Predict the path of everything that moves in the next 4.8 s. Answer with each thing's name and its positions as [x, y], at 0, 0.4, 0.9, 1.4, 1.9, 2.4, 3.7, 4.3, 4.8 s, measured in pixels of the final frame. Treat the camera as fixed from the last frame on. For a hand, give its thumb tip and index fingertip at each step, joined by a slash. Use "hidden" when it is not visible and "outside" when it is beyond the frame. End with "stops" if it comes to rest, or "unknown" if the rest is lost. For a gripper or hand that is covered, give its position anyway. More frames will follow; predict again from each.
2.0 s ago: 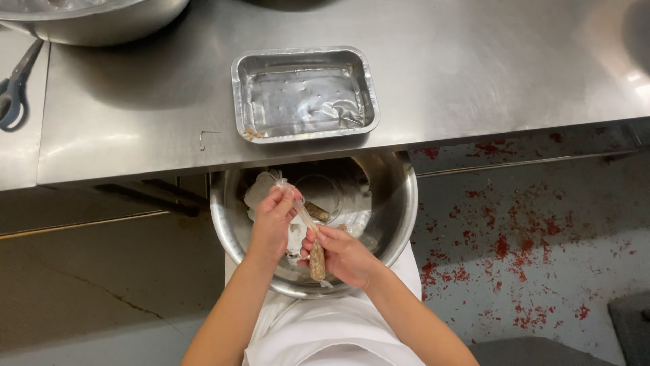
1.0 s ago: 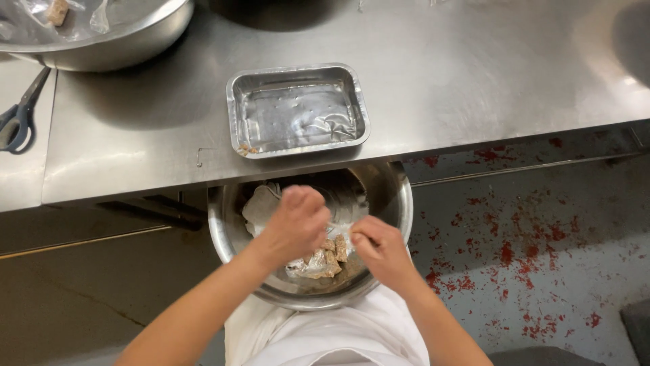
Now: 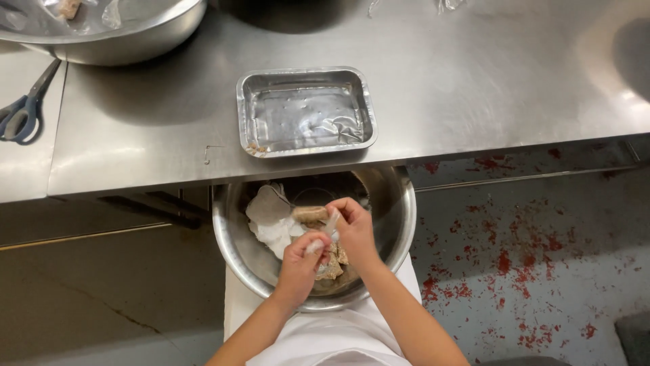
white cloth with dark stripe: [272, 220] [272, 220] [272, 220] [272, 220] [272, 220] [272, 220] [272, 220] [305, 214] [288, 232]
plastic-wrapped sausage piece: [311, 215] [299, 257] [312, 225] [301, 229] [316, 233] [317, 253] [322, 253] [314, 243] [278, 186]
left hand: [324, 243]/[331, 245] [257, 183]/[266, 177] [201, 180]/[210, 175] [296, 219]/[305, 212] [241, 156]/[241, 152] [316, 248]/[315, 250] [316, 234]/[319, 233] [315, 236]/[308, 234] [264, 214]/[254, 194]
right hand: [331, 210]/[328, 213] [307, 242]/[307, 241] [327, 213]/[326, 214] [312, 217]/[308, 215] [329, 226]/[326, 224] [321, 242]/[318, 236] [317, 238]/[308, 244] [318, 242]/[314, 241] [312, 222]/[305, 222]

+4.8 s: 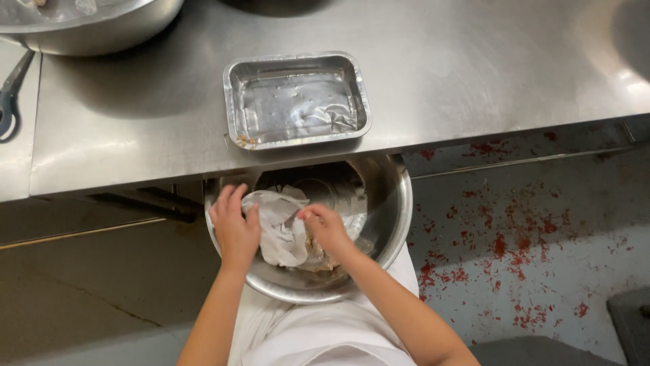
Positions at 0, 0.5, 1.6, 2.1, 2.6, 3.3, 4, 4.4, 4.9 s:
white cloth with dark stripe: [278, 228] [269, 216] stops
plastic-wrapped sausage piece: [269, 179] [153, 17] hidden hidden hidden hidden hidden hidden hidden
plastic-wrapped sausage piece: hidden hidden [329, 240] [329, 261] [328, 251] [401, 215] [317, 242] [320, 244] [319, 238]
left hand: [257, 207]/[245, 187] [218, 116]/[192, 75] [326, 208]/[337, 214] [288, 192]/[293, 186] [317, 244]/[314, 240] [275, 126]/[264, 130] [305, 216]/[319, 225] [321, 220]/[325, 227] [313, 214]/[315, 214]
right hand: [307, 214]/[299, 214] [345, 227]/[340, 223] [328, 224]/[322, 229] [325, 241]/[322, 251] [324, 240]/[328, 253] [395, 208]/[386, 218] [321, 232]/[316, 248] [320, 227]/[322, 236] [310, 235]/[306, 232]

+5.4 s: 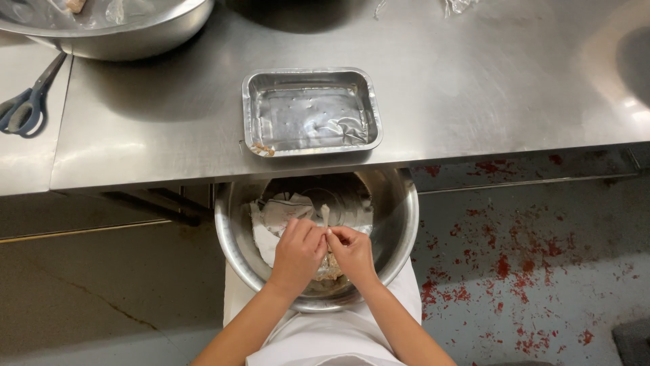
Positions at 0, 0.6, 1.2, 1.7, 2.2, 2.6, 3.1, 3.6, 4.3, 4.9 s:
white cloth with dark stripe: [274, 221] [274, 221] [285, 222] [312, 225] [280, 225] stops
plastic-wrapped sausage piece: [327, 254] [325, 254] [331, 249] [316, 243] [265, 228] hidden hidden hidden hidden hidden
plastic-wrapped sausage piece: hidden hidden hidden hidden hidden [314, 222] [326, 225] [329, 266] [337, 261] [374, 248]
left hand: [323, 236]/[323, 235] [324, 242]/[324, 239] [304, 218]/[308, 215] [314, 230]/[312, 230] [259, 215]/[254, 201] [283, 223]/[292, 205] [305, 244]/[307, 241] [318, 212]/[328, 211] [329, 246]/[340, 231] [339, 229]/[337, 226]
right hand: [327, 234]/[321, 233] [326, 244]/[326, 237] [331, 230]/[323, 235] [321, 237]/[316, 245] [309, 235]/[301, 234] [323, 218]/[323, 214] [328, 214]/[328, 216] [331, 240]/[321, 245] [328, 240]/[324, 251] [367, 245]/[366, 257]

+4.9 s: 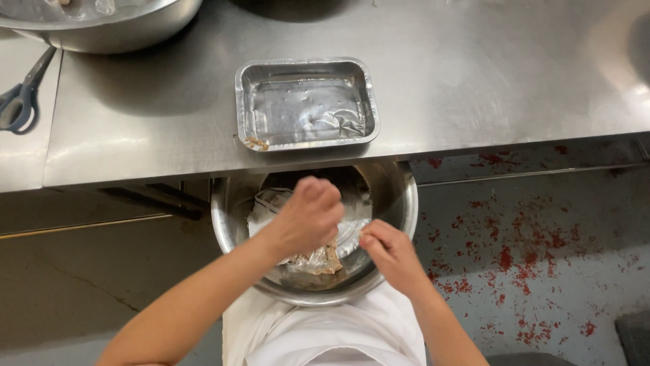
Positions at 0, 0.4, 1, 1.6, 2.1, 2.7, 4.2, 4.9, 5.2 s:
white cloth with dark stripe: [267, 213] [267, 213] [267, 213] [267, 213] [267, 213] [267, 213] [281, 220] [267, 204] [267, 204]
plastic-wrapped sausage piece: [370, 241] [370, 233] [330, 218] [325, 246] [327, 254] [319, 262] hidden hidden hidden
left hand: [333, 222]/[331, 219] [282, 157]/[288, 129] [324, 226]/[331, 235] [312, 219]/[320, 223] [321, 235]/[322, 233] [315, 250]/[315, 247] [264, 209]/[273, 221] [212, 136]/[169, 80] [319, 249]/[321, 247]
right hand: [362, 237]/[361, 250] [374, 231]/[365, 238] [338, 208]/[334, 213] [333, 225]/[330, 229] [325, 235]/[321, 234] [322, 252]/[320, 251] [297, 240]/[294, 244] [323, 244]/[324, 235] [332, 220]/[335, 213]

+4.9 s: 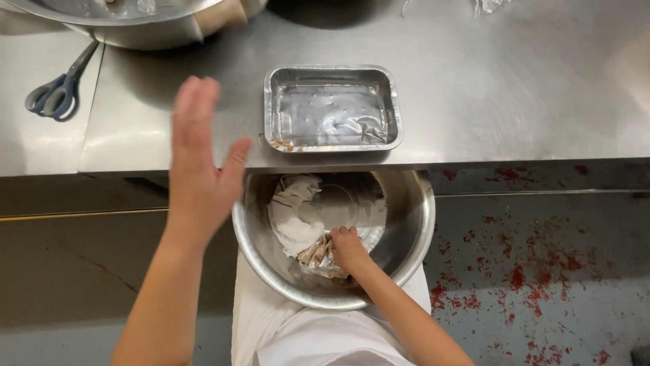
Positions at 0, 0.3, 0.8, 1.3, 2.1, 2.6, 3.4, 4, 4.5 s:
plastic-wrapped sausage piece: hidden [342, 227] [340, 249] [336, 262] [341, 258] [337, 251] [348, 241] [336, 237] [329, 240]
left hand: [249, 137]/[216, 83] [335, 254]/[335, 252] [348, 220]/[355, 208] [346, 208]/[357, 211] [307, 202]/[301, 181] [340, 221]/[350, 239] [312, 192]/[321, 207] [324, 210]/[329, 227] [265, 155]/[263, 139]
right hand: [335, 250]/[336, 240] [348, 226]/[352, 219] [340, 235]/[333, 242] [341, 228]/[336, 235] [338, 235]/[331, 249] [341, 240]/[330, 249] [340, 230]/[342, 237] [346, 224]/[345, 222] [345, 230]/[343, 227]

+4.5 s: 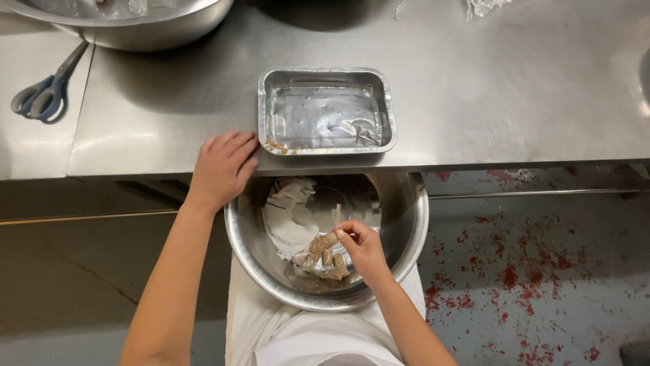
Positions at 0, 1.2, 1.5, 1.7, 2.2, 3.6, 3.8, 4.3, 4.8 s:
white cloth with dark stripe: [288, 216] [288, 216] [288, 216] [288, 216] [288, 216] [316, 211] [322, 207] [291, 202] [291, 202]
plastic-wrapped sausage piece: [323, 243] [325, 239] [329, 235] [335, 255] [330, 265] [316, 235] [315, 229] [323, 221] hidden
left hand: [257, 158]/[255, 142] [243, 139]/[247, 137] [331, 231]/[332, 226] [332, 239]/[333, 239] [327, 256]/[329, 252] [323, 226]/[320, 218] [315, 215]/[314, 215] [329, 231]/[316, 197] [271, 178]/[272, 155]
right hand: [339, 232]/[336, 230] [339, 228]/[336, 226] [340, 233]/[339, 228] [336, 238]/[332, 235] [333, 255]/[336, 249] [320, 230]/[317, 232] [319, 227]/[315, 229] [328, 213]/[323, 203] [335, 254]/[332, 251]

